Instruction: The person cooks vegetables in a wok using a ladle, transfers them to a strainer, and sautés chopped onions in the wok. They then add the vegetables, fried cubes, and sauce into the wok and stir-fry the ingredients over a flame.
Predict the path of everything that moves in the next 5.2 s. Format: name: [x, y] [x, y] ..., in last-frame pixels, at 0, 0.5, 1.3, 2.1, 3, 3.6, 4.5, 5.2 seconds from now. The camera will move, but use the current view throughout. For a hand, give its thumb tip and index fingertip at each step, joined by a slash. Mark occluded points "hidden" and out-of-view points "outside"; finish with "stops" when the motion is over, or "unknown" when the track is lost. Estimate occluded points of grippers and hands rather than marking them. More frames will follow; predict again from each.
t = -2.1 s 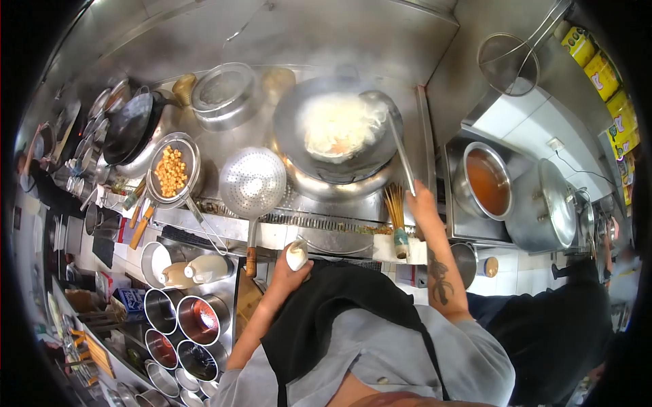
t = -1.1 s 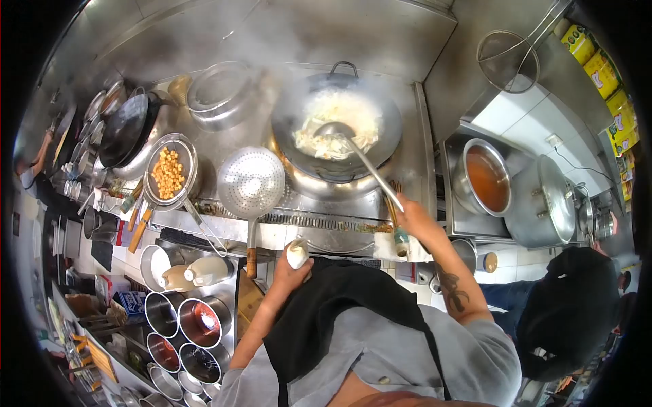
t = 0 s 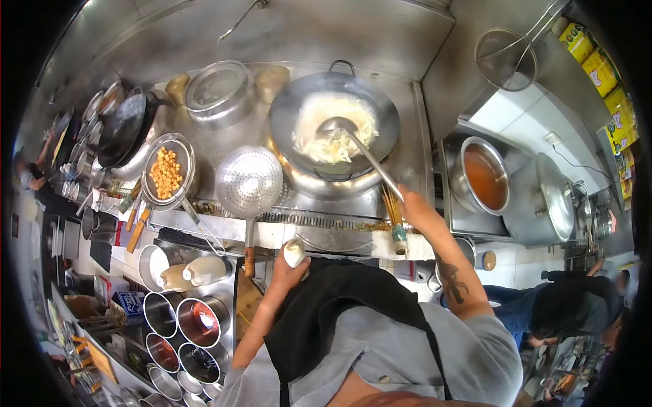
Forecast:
long steel ladle with wooden handle: [368, 155] [381, 167] [369, 163] [392, 151] [361, 152] [348, 156] [367, 155] [353, 179]
small white cloth: [293, 252] [294, 254] [294, 251] [294, 251] [300, 250] [296, 251] [264, 231] [270, 244]
left hand: [308, 259]/[294, 242] [309, 262]/[295, 243] [308, 258]/[295, 239] [308, 260]/[295, 240] [314, 257]/[300, 238] [309, 258]/[295, 240] [270, 240]/[257, 237] [277, 248]/[264, 234]
right hand: [398, 203]/[399, 191] [380, 192]/[380, 189] [404, 222]/[404, 201] [393, 189]/[396, 179] [377, 199]/[379, 182] [371, 199]/[369, 185] [388, 205]/[392, 190] [384, 233]/[380, 220]

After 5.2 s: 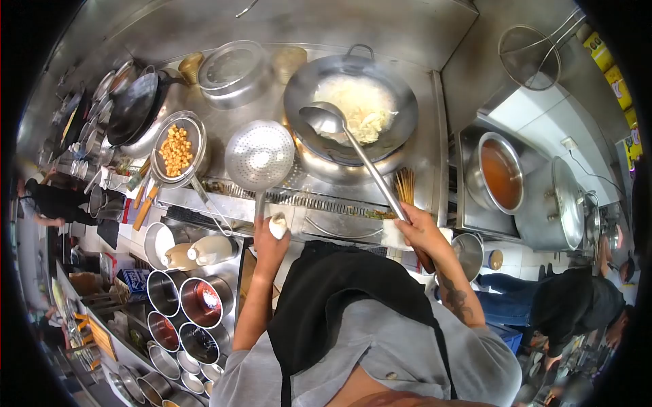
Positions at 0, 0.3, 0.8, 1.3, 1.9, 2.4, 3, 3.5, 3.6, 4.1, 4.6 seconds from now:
long steel ladle with wooden handle: [368, 164] [370, 152] [420, 165] [388, 147] [382, 141] [386, 137] [368, 119] [380, 152] [384, 153] [391, 160] [390, 141]
small white cloth: [278, 226] [290, 229] [301, 229] [301, 236] [303, 235] [301, 238] [299, 244] [299, 239] [301, 238] [308, 237] [301, 241]
pale sliced vegetables: [359, 111] [355, 113] [350, 110] [344, 115] [348, 118] [344, 117] [345, 113] [355, 119] [357, 119] [352, 103] [349, 117]
left hand: [286, 231]/[273, 215] [301, 234]/[293, 220] [313, 236]/[303, 219] [312, 242]/[301, 225] [315, 242]/[304, 224] [314, 244]/[303, 226] [311, 250]/[300, 232] [311, 246]/[298, 227] [313, 245]/[300, 225] [320, 244]/[309, 224] [313, 248]/[301, 230]
right hand: [396, 222]/[393, 208] [396, 212]/[399, 193] [450, 217]/[450, 202] [394, 170]/[393, 172] [401, 185]/[402, 177] [400, 177]/[402, 170] [377, 146]/[379, 144] [421, 202]/[422, 183] [422, 208]/[424, 189] [415, 209]/[415, 193] [414, 184]/[415, 175]

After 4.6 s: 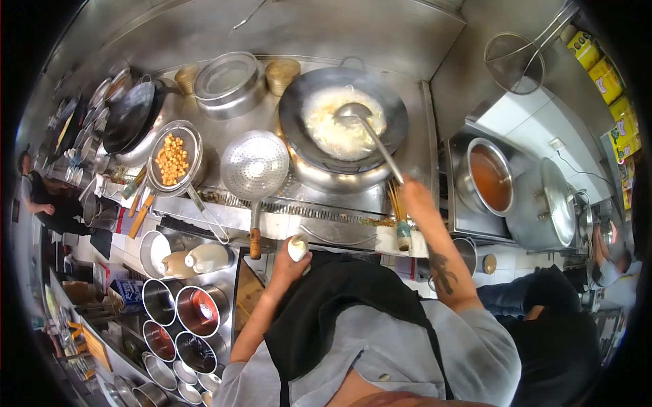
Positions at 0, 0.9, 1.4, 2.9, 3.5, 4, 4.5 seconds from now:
long steel ladle with wooden handle: [382, 149] [384, 153] [361, 174] [382, 121] [375, 143] [377, 141] [375, 158]
small white cloth: [297, 247] [296, 245] [296, 243] [295, 248] [297, 241] [340, 175] [333, 170]
left hand: [310, 254]/[297, 237] [308, 252]/[296, 234] [308, 250]/[295, 233] [310, 256]/[303, 240] [281, 220]/[297, 223] [328, 156]/[345, 163] [338, 160]/[337, 162]
right hand: [406, 189]/[406, 180] [410, 197]/[411, 184] [391, 227]/[386, 216] [385, 151]/[386, 148] [405, 187]/[404, 169] [394, 186]/[397, 177] [398, 203]/[399, 187]

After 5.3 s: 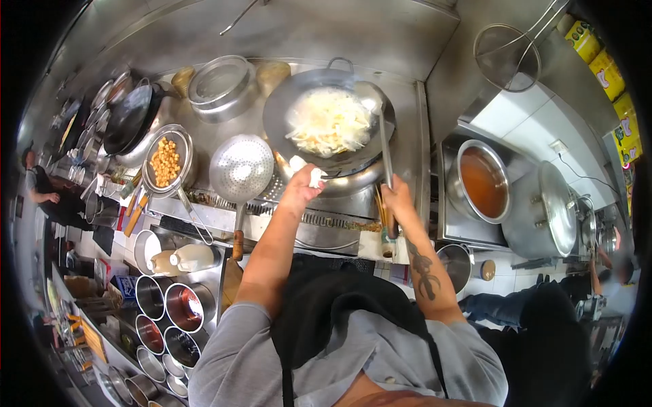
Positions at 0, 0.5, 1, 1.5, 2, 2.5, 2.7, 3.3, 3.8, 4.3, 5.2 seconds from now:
long steel ladle with wooden handle: [386, 155] [359, 155] [373, 139] [395, 148] [374, 156] [343, 149] [326, 162] [258, 177] [299, 147] [294, 137] [275, 123]
small white cloth: [311, 173] [312, 173] [313, 174] [306, 187] [287, 215] [277, 229] [278, 229] [271, 227] [270, 225] [271, 224] [261, 227]
black two-handled wok: [329, 122] [325, 122] [322, 123] [316, 129] [294, 151] [279, 162] [276, 164] [269, 166] [261, 161] [253, 156] [231, 161]
pale sliced vegetables: [329, 123] [323, 132] [327, 124] [327, 126] [305, 150] [296, 160] [296, 161] [282, 166] [280, 165] [258, 164] [246, 170]
left hand: [316, 165]/[316, 166] [320, 163]/[318, 167] [319, 165]/[317, 167] [313, 179]/[312, 179] [294, 209]/[296, 208] [283, 223]/[287, 222] [283, 222]/[287, 222] [274, 217]/[280, 221] [275, 219]/[278, 220] [276, 217]/[279, 221] [264, 218]/[270, 222]
right hand: [382, 186]/[383, 181] [372, 193]/[370, 188] [383, 203]/[387, 191] [397, 215]/[402, 206] [387, 213]/[387, 208] [361, 194]/[362, 186] [340, 196]/[342, 195] [280, 213]/[280, 207] [326, 190]/[327, 159] [329, 182]/[324, 149] [335, 163]/[307, 129]

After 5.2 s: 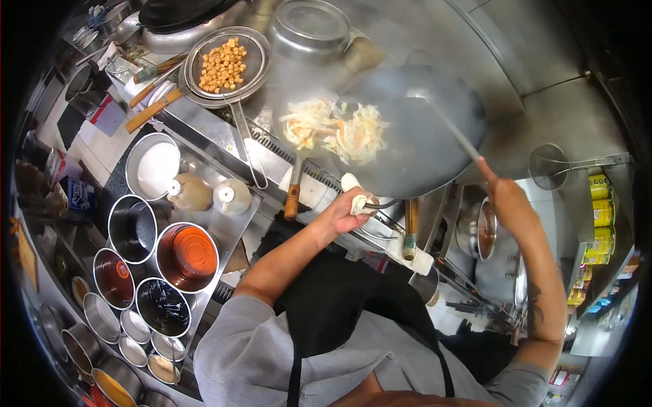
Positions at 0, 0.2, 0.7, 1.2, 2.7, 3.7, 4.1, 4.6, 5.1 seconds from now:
long steel ladle with wooden handle: [456, 132] [458, 110] [473, 94] [462, 150] [461, 198] [433, 160] [422, 151] [420, 166] [414, 158]
small white cloth: [358, 198] [357, 194] [371, 188] [375, 190] [389, 161] [326, 233] [323, 209] [332, 192] [327, 193]
black two-handled wok: [407, 132] [413, 121] [419, 109] [414, 129] [406, 125] stops
pale sliced vegetables: [337, 129] [337, 124] [317, 121] [308, 122] stops
left hand: [367, 191]/[373, 199] [366, 186]/[373, 195] [379, 179]/[389, 187] [386, 185]/[388, 190] [400, 159]/[400, 162] [342, 229]/[337, 230] [335, 214]/[330, 209] [332, 207]/[322, 188] [327, 205]/[319, 187]
right hand: [495, 195]/[485, 160] [511, 176]/[495, 138] [535, 163]/[507, 122] [472, 189]/[475, 171] [446, 239]/[450, 228] [432, 201]/[427, 191] [418, 194]/[414, 183] [416, 206]/[411, 198] [417, 206]/[412, 187]

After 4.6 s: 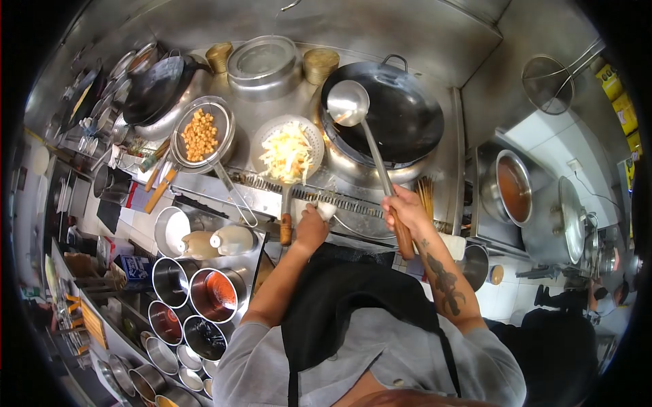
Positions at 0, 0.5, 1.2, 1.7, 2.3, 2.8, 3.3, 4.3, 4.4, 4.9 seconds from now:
long steel ladle with wooden handle: [376, 155] [365, 151] [519, 193] [527, 229] [534, 216] [458, 154] [442, 135] [420, 138] [422, 157] [432, 167]
small white cloth: [325, 208] [323, 210] [315, 216] stops
left hand: [327, 222]/[312, 208] [324, 221]/[309, 207] [363, 273]/[362, 266] [409, 276]/[411, 255] [405, 279]/[406, 256] [342, 267]/[338, 265] [309, 319]/[314, 322] outside outside outside
right hand: [385, 198]/[381, 191] [387, 198]/[380, 180] [504, 246]/[505, 232] [517, 267]/[518, 258] [538, 264]/[531, 253] [460, 195]/[455, 183] [458, 191]/[456, 173] [424, 153]/[427, 163] [430, 169]/[433, 180] [441, 178]/[445, 190]

